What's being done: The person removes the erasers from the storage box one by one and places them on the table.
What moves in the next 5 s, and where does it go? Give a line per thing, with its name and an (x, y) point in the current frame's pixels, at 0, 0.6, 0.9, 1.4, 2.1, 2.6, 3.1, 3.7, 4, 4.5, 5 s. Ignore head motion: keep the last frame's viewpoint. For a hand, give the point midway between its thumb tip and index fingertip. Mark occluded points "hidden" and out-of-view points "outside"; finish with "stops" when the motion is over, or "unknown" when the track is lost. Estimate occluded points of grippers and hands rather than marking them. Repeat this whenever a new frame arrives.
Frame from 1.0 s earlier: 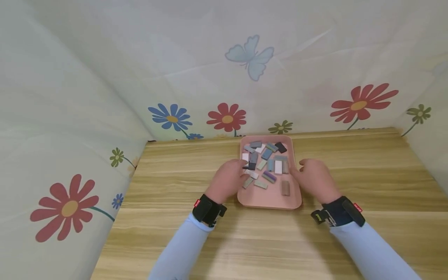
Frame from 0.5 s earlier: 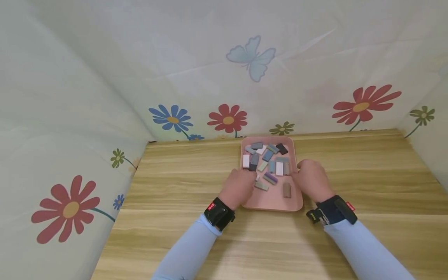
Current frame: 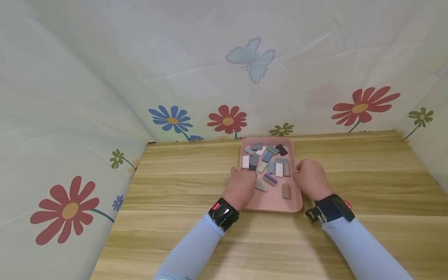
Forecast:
pale green eraser: hidden hidden hidden (225, 148) hidden hidden hidden (221, 157) stops
left hand: (256, 182) (256, 183) (255, 181) (231, 147) (226, 150) (226, 152) (249, 144) (273, 181) (272, 183) (268, 186) (265, 182)

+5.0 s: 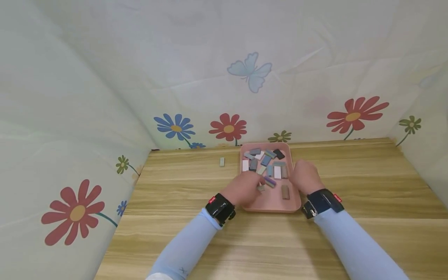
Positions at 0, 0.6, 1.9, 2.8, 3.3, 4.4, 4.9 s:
pale green eraser: (261, 188) (211, 149) (212, 160) stops
purple and green eraser: (270, 182) (270, 182) (270, 182) (270, 182) (270, 182) (272, 192) (265, 188)
left hand: (264, 185) (216, 148) (216, 163) (253, 148) (276, 179) (274, 193) (269, 187)

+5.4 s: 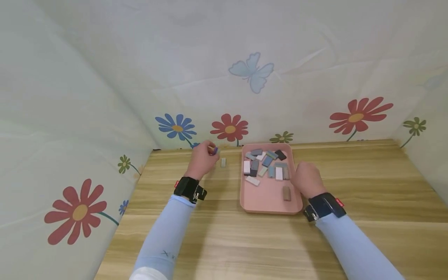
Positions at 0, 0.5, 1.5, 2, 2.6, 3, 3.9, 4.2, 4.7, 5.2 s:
purple and green eraser: (215, 150) (202, 158) (203, 160) (203, 162) stops
brown eraser: (287, 194) (287, 194) (287, 194) (287, 194) (287, 194) (290, 193) (283, 195) (275, 190) (219, 151) (191, 150)
left hand: (222, 151) (208, 158) (208, 163) (230, 147) (286, 189) (293, 195) (284, 198) (278, 192) (228, 154) (200, 150)

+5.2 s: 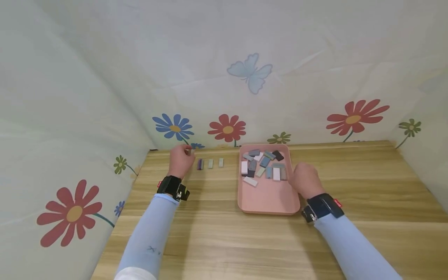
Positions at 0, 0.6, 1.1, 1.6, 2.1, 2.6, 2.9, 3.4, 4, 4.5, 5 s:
brown eraser: (188, 151) (189, 160) (190, 161) (190, 163) stops
white eraser: (251, 181) (251, 181) (251, 181) (251, 181) (251, 181) hidden hidden hidden (261, 197) (241, 168) (193, 152)
left hand: (197, 150) (198, 159) (197, 161) (204, 146) (248, 150) (264, 178) (260, 185) (260, 186) (266, 197) (248, 168) (200, 152)

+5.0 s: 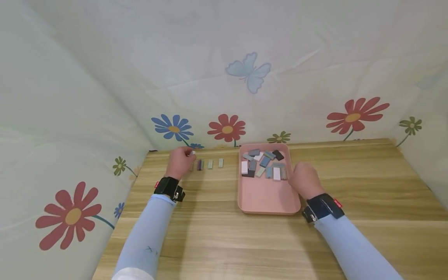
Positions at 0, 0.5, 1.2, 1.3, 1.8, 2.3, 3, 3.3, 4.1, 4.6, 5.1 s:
white eraser: (193, 152) (181, 160) (182, 161) (182, 161) (182, 163) stops
pale yellow-green eraser: (260, 172) (260, 172) (260, 172) (260, 172) (260, 172) (260, 172) hidden hidden hidden hidden (224, 157)
left hand: (199, 152) (187, 159) (187, 160) (187, 161) (191, 151) (244, 147) (269, 168) (267, 172) (267, 175) (266, 186) (230, 159)

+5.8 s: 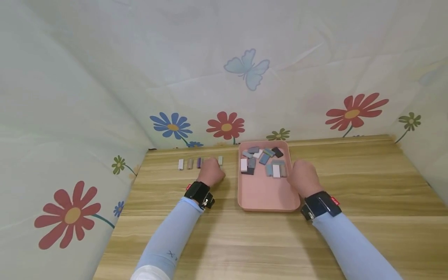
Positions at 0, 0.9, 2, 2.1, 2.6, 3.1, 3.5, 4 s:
teal eraser: (269, 170) (269, 170) hidden hidden hidden (229, 154) (209, 158) hidden

